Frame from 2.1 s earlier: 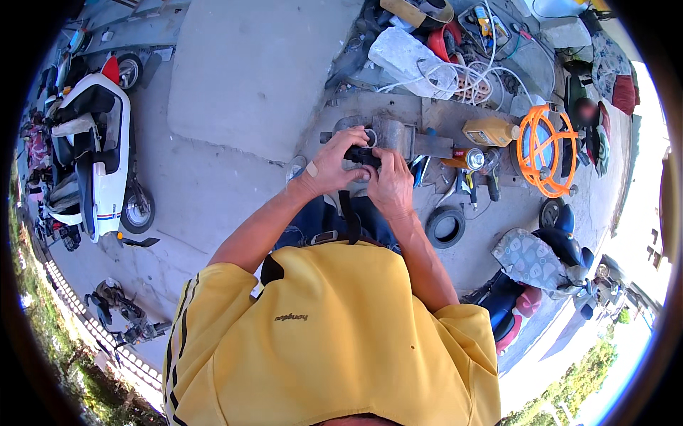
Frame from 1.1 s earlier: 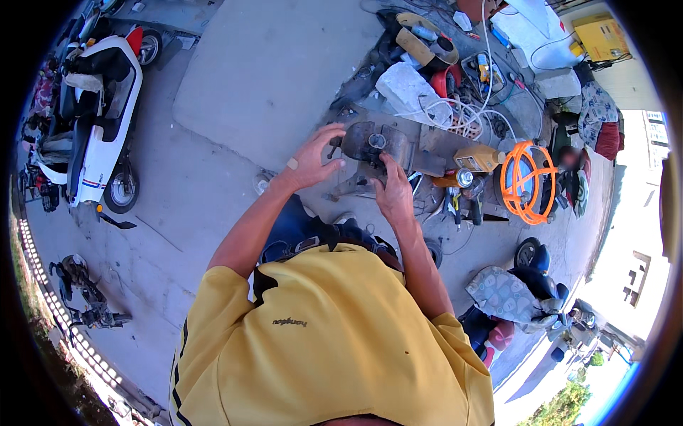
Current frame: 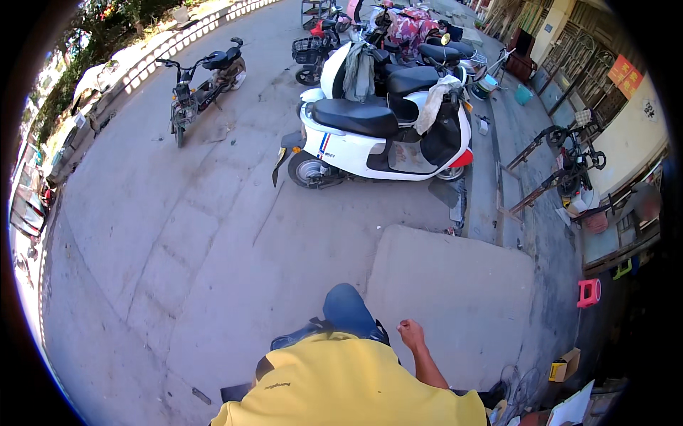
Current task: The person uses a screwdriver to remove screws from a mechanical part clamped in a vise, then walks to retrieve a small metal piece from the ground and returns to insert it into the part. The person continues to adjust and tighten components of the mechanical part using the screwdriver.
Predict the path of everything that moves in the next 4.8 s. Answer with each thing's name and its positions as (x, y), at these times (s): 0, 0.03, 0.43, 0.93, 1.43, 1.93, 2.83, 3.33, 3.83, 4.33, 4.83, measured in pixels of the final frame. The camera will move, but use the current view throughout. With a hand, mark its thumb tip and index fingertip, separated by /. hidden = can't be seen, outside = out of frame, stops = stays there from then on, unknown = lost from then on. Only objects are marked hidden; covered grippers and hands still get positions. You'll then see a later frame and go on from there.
left hand: (263, 369)/(264, 367) (264, 368)/(265, 367) (267, 319)/(269, 318) (248, 303)/(246, 304) (190, 192)/(190, 192) (202, 157)/(201, 160) (227, 72)/(227, 74) (238, 70)/(238, 72) (252, 46)/(252, 47) (271, 37)/(272, 38) (283, 24)/(284, 25)
right hand: (398, 328)/(400, 326) (397, 330)/(399, 328) (398, 337)/(399, 340) (360, 182)/(361, 183) (303, 210)/(305, 214) (284, 128)/(290, 131) (286, 94)/(287, 97) (289, 36)/(291, 38) (294, 60)/(295, 62) (302, 39)/(303, 41) (306, 28)/(307, 30)

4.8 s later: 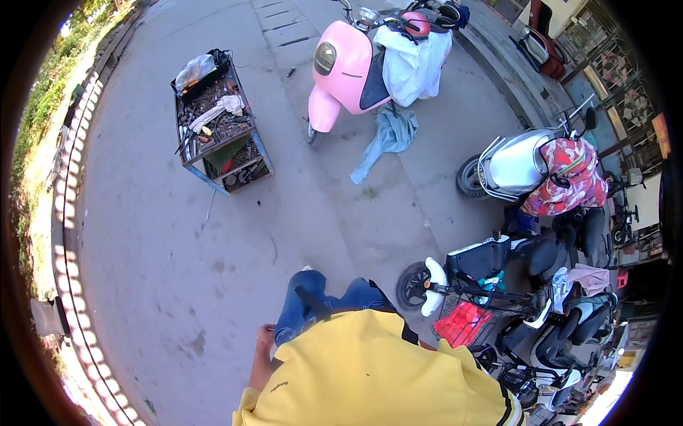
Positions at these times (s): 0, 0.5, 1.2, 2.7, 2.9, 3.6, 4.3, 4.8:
small dark metal piece: hidden hidden hidden (325, 92) (325, 92) (325, 92) (323, 94) (317, 61)
left hand: (270, 331)/(271, 327) (233, 202)/(234, 200) (261, 108)/(263, 108) (283, 40)/(286, 41) (283, 43)/(284, 44) (281, 60)/(282, 63) stops
right hand: (404, 336)/(405, 333) (389, 262)/(393, 263) (372, 169)/(379, 173) (274, 95)/(271, 101) (284, 79)/(282, 84) (320, 108)/(323, 110) (320, 110)/(324, 111) (315, 80)/(314, 80)

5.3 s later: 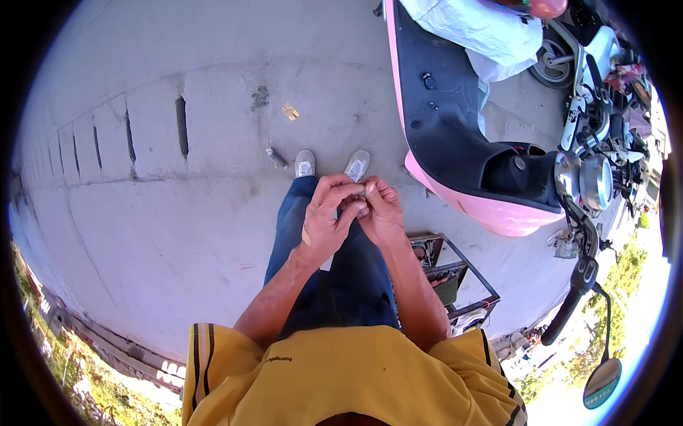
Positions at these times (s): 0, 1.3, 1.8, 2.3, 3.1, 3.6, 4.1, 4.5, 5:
small dark metal piece: (361, 195) (526, 368) (549, 337) (570, 308) (598, 284) (607, 278) (616, 262) (625, 246) (633, 234)
left hand: (359, 202)/(357, 187) (517, 335)/(515, 335) (535, 309)/(531, 311) (557, 294)/(556, 292) (588, 272)/(587, 272) (598, 270)/(596, 270) (609, 256)/(609, 255) (618, 240)/(618, 239) (626, 229)/(626, 229)
right hand: (372, 182)/(361, 188) (506, 344)/(513, 341) (537, 319)/(536, 316) (555, 296)/(553, 294) (589, 277)/(591, 276) (597, 272)/(598, 272) (609, 256)/(608, 256) (619, 242)/(618, 241) (626, 231)/(626, 231)

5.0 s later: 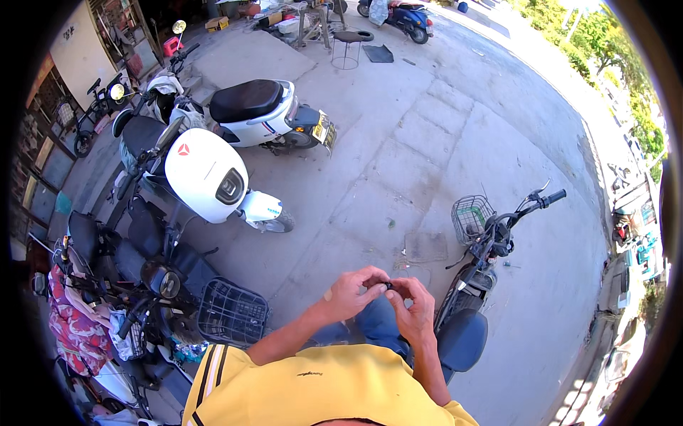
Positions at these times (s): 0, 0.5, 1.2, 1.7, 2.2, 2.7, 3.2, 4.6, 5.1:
small dark metal piece: (387, 285) (381, 150) (380, 51) (377, 30) (371, 13) (369, 6) (361, 3) outside (324, 4)
left hand: (382, 288)/(386, 278) (380, 152)/(379, 144) (381, 54)/(379, 49) (378, 32)/(377, 28) (371, 15)/(370, 13) (367, 8)/(368, 6) (359, 5)/(360, 5) outside (316, 1)/outside
right hand: (387, 291)/(392, 283) (384, 149)/(385, 152) (383, 50)/(381, 53) (380, 30)/(379, 31) (373, 13)/(373, 14) (370, 6)/(371, 5) (362, 4)/(361, 1) outside (325, 3)/(324, 4)

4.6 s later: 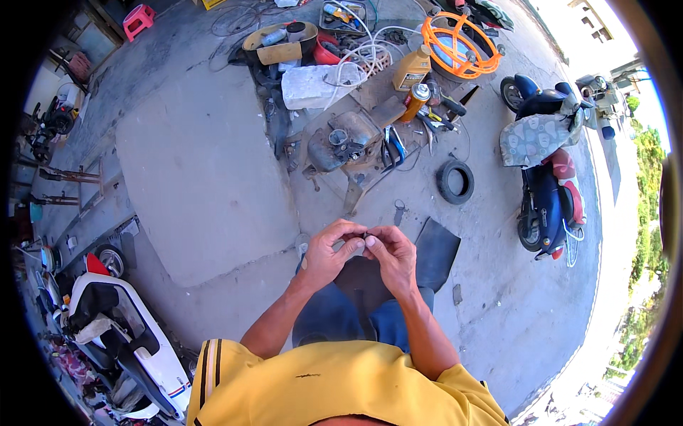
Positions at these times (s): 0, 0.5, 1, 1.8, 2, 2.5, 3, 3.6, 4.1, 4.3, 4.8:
small dark metal piece: (365, 236) (363, 188) (377, 219) (367, 206) (369, 209) (373, 204) (373, 207) (387, 225) (385, 231) (385, 229) (379, 225)
left hand: (362, 243)/(363, 227) (336, 166)/(328, 143) (329, 152)/(327, 132) (309, 153)/(300, 138) (308, 156)/(297, 140) (311, 158)/(298, 141) (321, 153)/(318, 135) (338, 152)/(338, 137) (346, 152)/(343, 139) stops
right hand: (368, 238)/(368, 232) (365, 191)/(362, 184) (382, 216)/(375, 218) (369, 207)/(365, 204) (371, 209)/(367, 205) (376, 203)/(372, 204) (375, 206)/(371, 203) (389, 222)/(384, 226) (388, 229)/(384, 232) (388, 229)/(385, 226) (382, 226)/(379, 222)

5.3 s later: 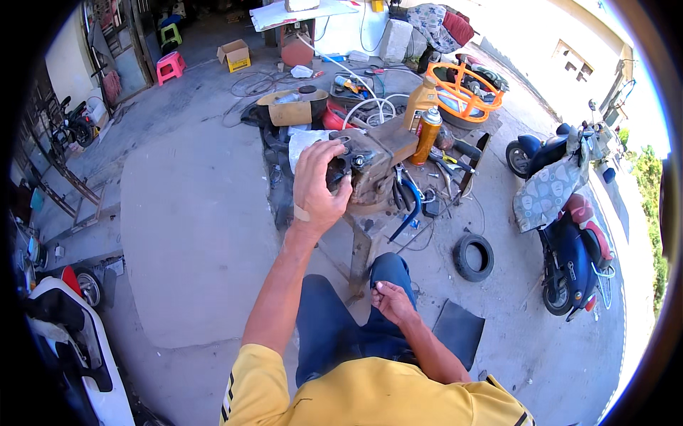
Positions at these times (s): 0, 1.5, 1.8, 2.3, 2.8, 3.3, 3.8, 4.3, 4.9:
small dark metal piece: (376, 285) (382, 249) (377, 237) hidden hidden hidden hidden hidden hidden
black-handled pliers: (398, 191) (398, 191) (398, 191) (398, 191) (398, 191) (398, 191) (394, 183) (413, 187) (404, 181)
left hand: (343, 177)/(341, 149) (382, 254)/(379, 241) (374, 238)/(375, 230) (330, 186)/(327, 158) (340, 181)/(338, 147) (337, 173)/(336, 144) (339, 171)/(331, 143) (344, 168)/(335, 142) (344, 169)/(335, 141)
right hand: (379, 284)/(375, 286) (386, 254)/(385, 246) (394, 247)/(391, 238) (360, 162)/(362, 138) (353, 167)/(347, 150) (397, 175)/(400, 156) (387, 205)/(398, 191) (422, 198)/(422, 200) (414, 194)/(410, 174)

